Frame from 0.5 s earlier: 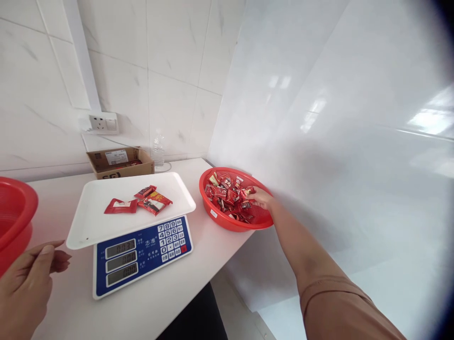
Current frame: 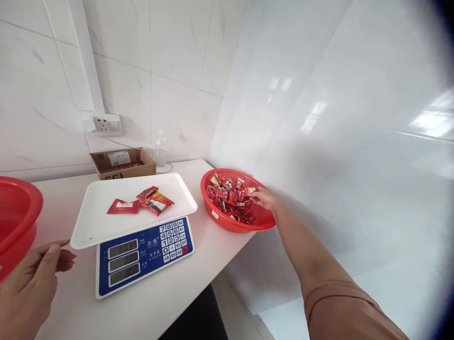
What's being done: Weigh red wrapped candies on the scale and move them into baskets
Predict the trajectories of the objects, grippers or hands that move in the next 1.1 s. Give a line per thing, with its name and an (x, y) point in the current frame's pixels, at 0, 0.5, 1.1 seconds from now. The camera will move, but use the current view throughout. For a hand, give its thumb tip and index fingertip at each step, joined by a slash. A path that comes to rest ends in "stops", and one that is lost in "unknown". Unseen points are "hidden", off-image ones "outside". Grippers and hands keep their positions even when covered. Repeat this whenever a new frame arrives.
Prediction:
red candy with cream picture: (250, 192) (231, 187) (130, 216)
right hand: (247, 195)/(249, 190) (225, 187)/(227, 187) (140, 188)/(137, 181)

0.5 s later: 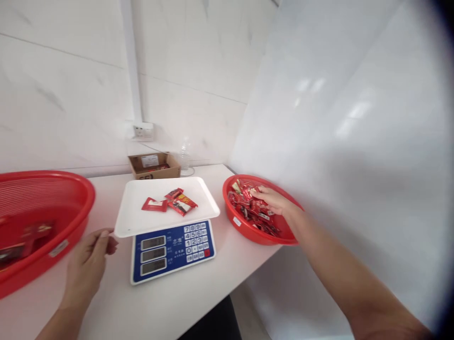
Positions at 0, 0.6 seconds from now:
red candy with cream picture: (254, 193) (160, 213)
left hand: (108, 233)/(112, 233) (98, 234)/(108, 233)
right hand: (248, 193)/(250, 192) (169, 188)/(166, 181)

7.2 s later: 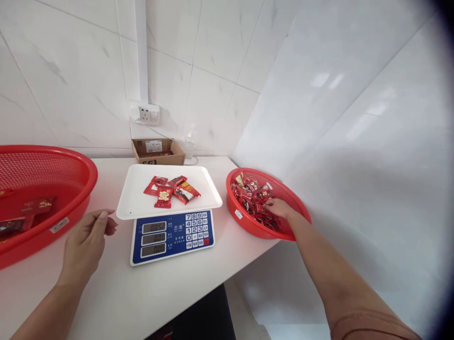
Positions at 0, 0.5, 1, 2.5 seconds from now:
long red candy with white label: hidden (268, 200) hidden (178, 215)
left hand: (108, 214)/(114, 213) (106, 213)/(112, 213) (116, 233)/(123, 226) (127, 245)/(140, 243)

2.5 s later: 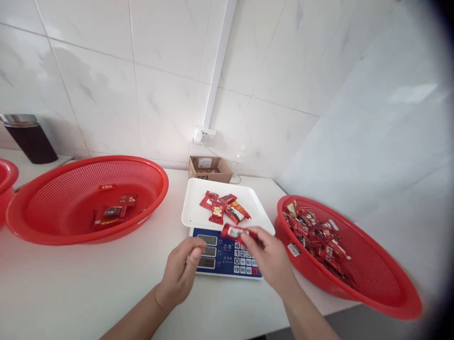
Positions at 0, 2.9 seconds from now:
long red candy with white label: (238, 233) (204, 240)
left hand: (198, 249)/(205, 251) (201, 245)/(201, 241)
right hand: (241, 233)/(238, 235) (252, 295)/(254, 253)

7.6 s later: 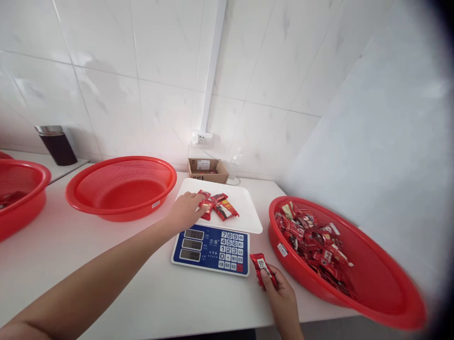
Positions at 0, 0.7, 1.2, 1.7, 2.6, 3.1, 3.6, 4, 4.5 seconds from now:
square red candy packet with white patch: (202, 196) (202, 196) (202, 196) (202, 196) (207, 196) (184, 185) (166, 187) (151, 188) (151, 188)
small red candy: (204, 195) (204, 195) (204, 195) (204, 195) (209, 194) (186, 183) hidden hidden hidden
left hand: (207, 206)/(206, 200) (211, 211)/(213, 207) (205, 202)/(209, 194) (197, 192)/(198, 176) (205, 200)/(209, 195) (187, 175)/(188, 178) unknown

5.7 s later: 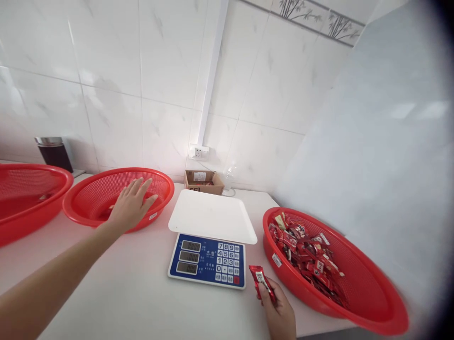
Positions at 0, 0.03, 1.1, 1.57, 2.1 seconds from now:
long red candy with white label: (261, 280) (260, 275) (216, 224) stops
right hand: (260, 282)/(257, 277) (260, 280)/(257, 275) (306, 281)/(305, 256) (317, 266)/(314, 252) (296, 222)/(297, 221)

